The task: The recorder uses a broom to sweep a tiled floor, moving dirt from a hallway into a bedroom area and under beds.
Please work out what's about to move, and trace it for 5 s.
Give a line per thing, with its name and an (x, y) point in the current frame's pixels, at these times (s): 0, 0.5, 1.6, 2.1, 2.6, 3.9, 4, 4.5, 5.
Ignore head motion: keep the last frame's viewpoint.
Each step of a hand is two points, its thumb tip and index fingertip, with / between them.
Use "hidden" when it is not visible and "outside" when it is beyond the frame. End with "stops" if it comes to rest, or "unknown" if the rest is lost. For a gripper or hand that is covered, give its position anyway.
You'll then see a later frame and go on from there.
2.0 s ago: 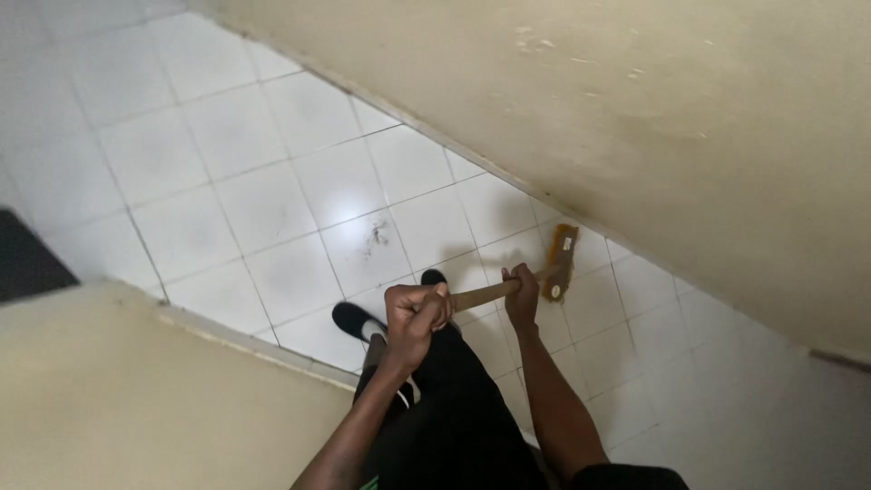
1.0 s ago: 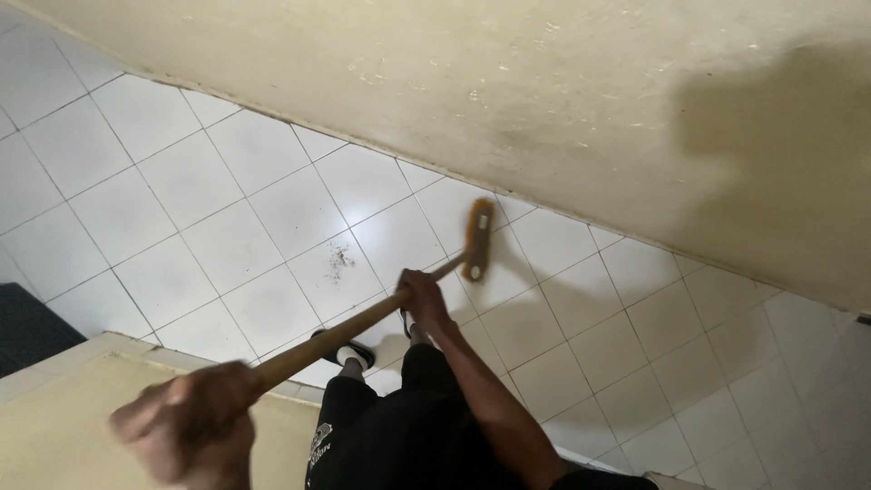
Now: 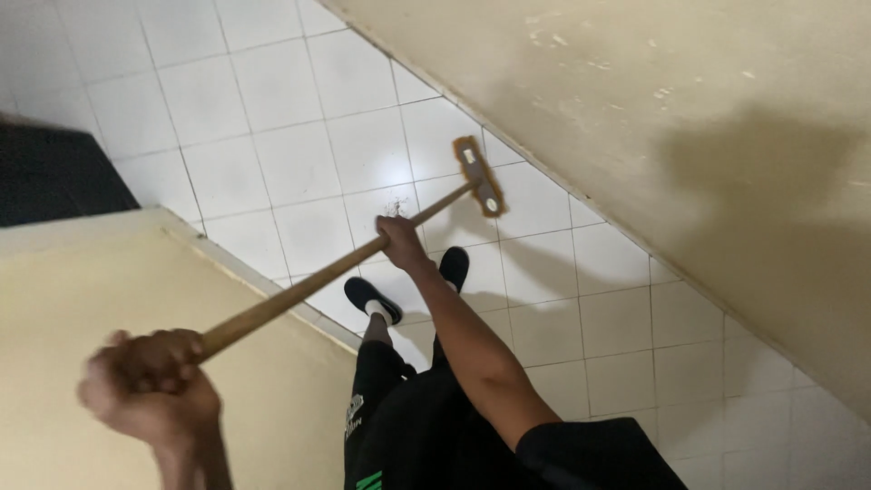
wooden-handled broom with orange bristles: (370, 249) (405, 297) (104, 226) (357, 267) (253, 232) (101, 290) (124, 293) (248, 264) (129, 282)
left hand: (106, 348)/(148, 384) (239, 337)/(278, 333) outside (185, 296)/(192, 323) outside/(17, 325) outside outside (93, 333)/(106, 357) outside
right hand: (378, 234)/(382, 235) (437, 279)/(440, 278) (202, 208)/(204, 207) (409, 258)/(412, 255) (306, 234)/(309, 231) (197, 265)/(194, 262) (215, 264)/(215, 260) (319, 245)/(322, 239) (220, 247)/(218, 244)

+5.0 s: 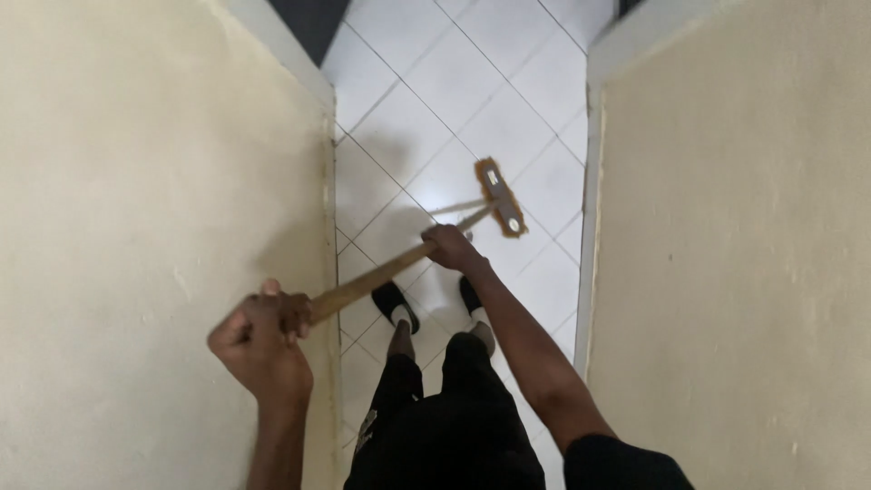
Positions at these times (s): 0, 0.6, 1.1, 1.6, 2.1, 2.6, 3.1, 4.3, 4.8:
wooden-handled broom with orange bristles: (412, 256) (488, 237) (408, 334) (379, 471) (385, 447) (381, 399) (389, 436) (446, 429) (421, 457)
left hand: (265, 282)/(278, 335) (408, 338)/(426, 334) outside unknown
right hand: (425, 247)/(426, 244) (486, 226)/(493, 223) (412, 314)/(414, 312) (382, 456)/(385, 447) (395, 399)/(397, 392) (394, 354)/(397, 346) (395, 381)/(401, 372) (450, 378)/(453, 372) (425, 406)/(425, 397)

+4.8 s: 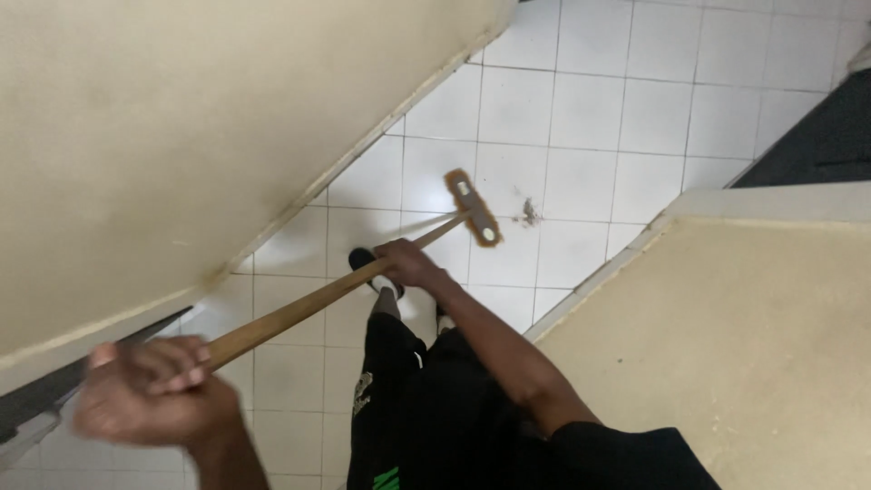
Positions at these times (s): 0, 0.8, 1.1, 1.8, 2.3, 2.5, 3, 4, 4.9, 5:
wooden-handled broom with orange bristles: (367, 272) (361, 184) (270, 160) (338, 78) (377, 86) (358, 36) outside (367, 51) (390, 102) (350, 118)
left hand: (113, 354)/(161, 371) (146, 169)/(179, 208) outside outside/(179, 16) outside/(217, 26) outside outside outside outside/(177, 44) (38, 47)/(89, 81)
right hand: (376, 268)/(382, 263) (386, 204)/(392, 201) (307, 184)/(311, 179) (358, 119)/(364, 116) (390, 126)/(394, 127) (370, 90)/(373, 91) (419, 55)/(426, 55) (371, 107)/(370, 101) (396, 146)/(401, 141) (363, 153)/(368, 147)

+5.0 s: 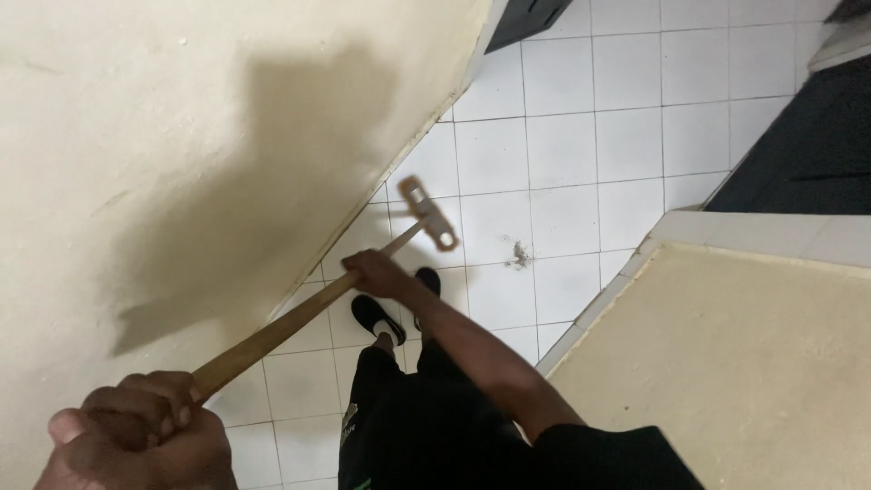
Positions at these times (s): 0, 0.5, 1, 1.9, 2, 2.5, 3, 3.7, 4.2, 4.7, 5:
wooden-handled broom with orange bristles: (336, 289) (397, 267) (392, 313) (562, 307) (565, 313) (618, 192) (765, 63) (627, 167) (783, 57) (657, 197) (620, 277)
left hand: (56, 425)/(100, 409) (218, 336)/(259, 366) (229, 407)/(276, 421) (576, 229)/(554, 267) (594, 229)/(589, 255) (745, 55)/(731, 71) outside (783, 56)/(752, 61) outside (809, 78)/(793, 84) (740, 199)/(719, 201)
right hand: (352, 280)/(356, 274) (408, 266)/(410, 262) (398, 305)/(404, 300) (521, 302)/(528, 303) (527, 313)/(533, 315) (558, 213)/(564, 217) (665, 108)/(665, 115) (560, 195)/(554, 205) (676, 97)/(675, 97) (584, 220)/(590, 222) (566, 282)/(561, 292)

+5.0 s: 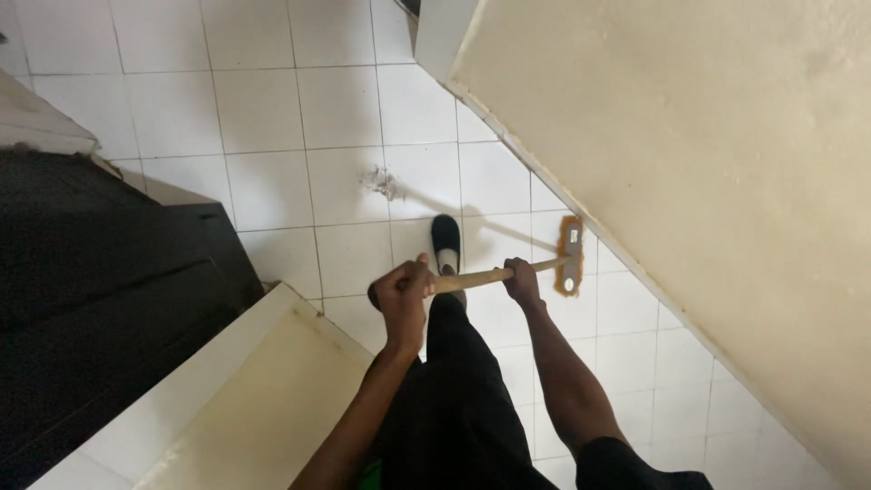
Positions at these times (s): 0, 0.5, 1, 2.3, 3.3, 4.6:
wooden-handled broom with orange bristles: (493, 276) (441, 176) (420, 156) (544, 160) (424, 110) (365, 179)
left hand: (418, 255)/(420, 285) (314, 130)/(337, 164) (195, 166)/(263, 220) (596, 33)/(570, 147) (259, 8)/(313, 141) (196, 302)/(235, 320)
right hand: (492, 265)/(503, 269) (441, 194)/(444, 188) (401, 174)/(407, 175) (491, 171)/(496, 175) (413, 132)/(412, 131) (382, 186)/(383, 184)

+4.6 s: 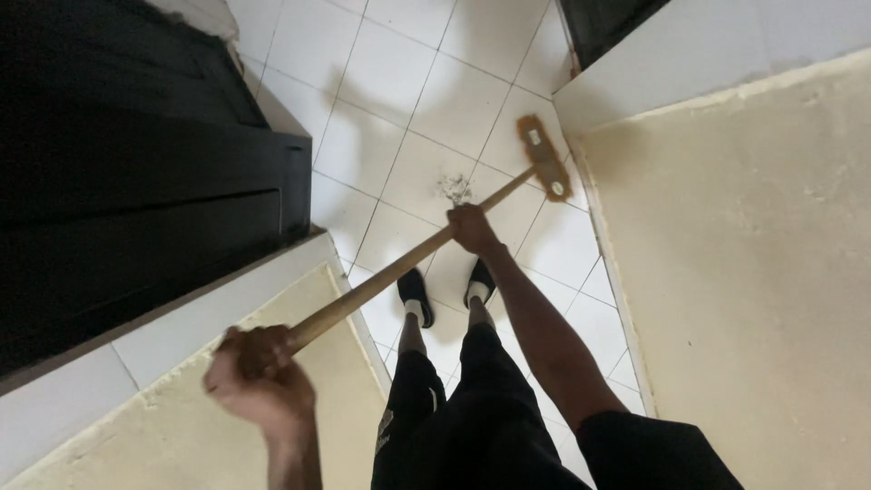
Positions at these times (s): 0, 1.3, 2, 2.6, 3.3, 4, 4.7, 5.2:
wooden-handled broom with orange bristles: (437, 241) (364, 287) (375, 262) (417, 290) (323, 266) (183, 355) (275, 273) (284, 334)
left hand: (235, 343)/(259, 373) (146, 375)/(164, 400) (146, 313)/(182, 359) (219, 350)/(243, 374) (102, 350)/(130, 385) outside (307, 303)/(295, 285) (349, 317)/(346, 314)
right hand: (451, 227)/(453, 225) (396, 267)/(416, 268) (412, 244)/(413, 242) (459, 270)/(461, 265) (387, 234)/(389, 232) (280, 303)/(293, 301) (212, 368)/(243, 351) (113, 391)/(157, 374)

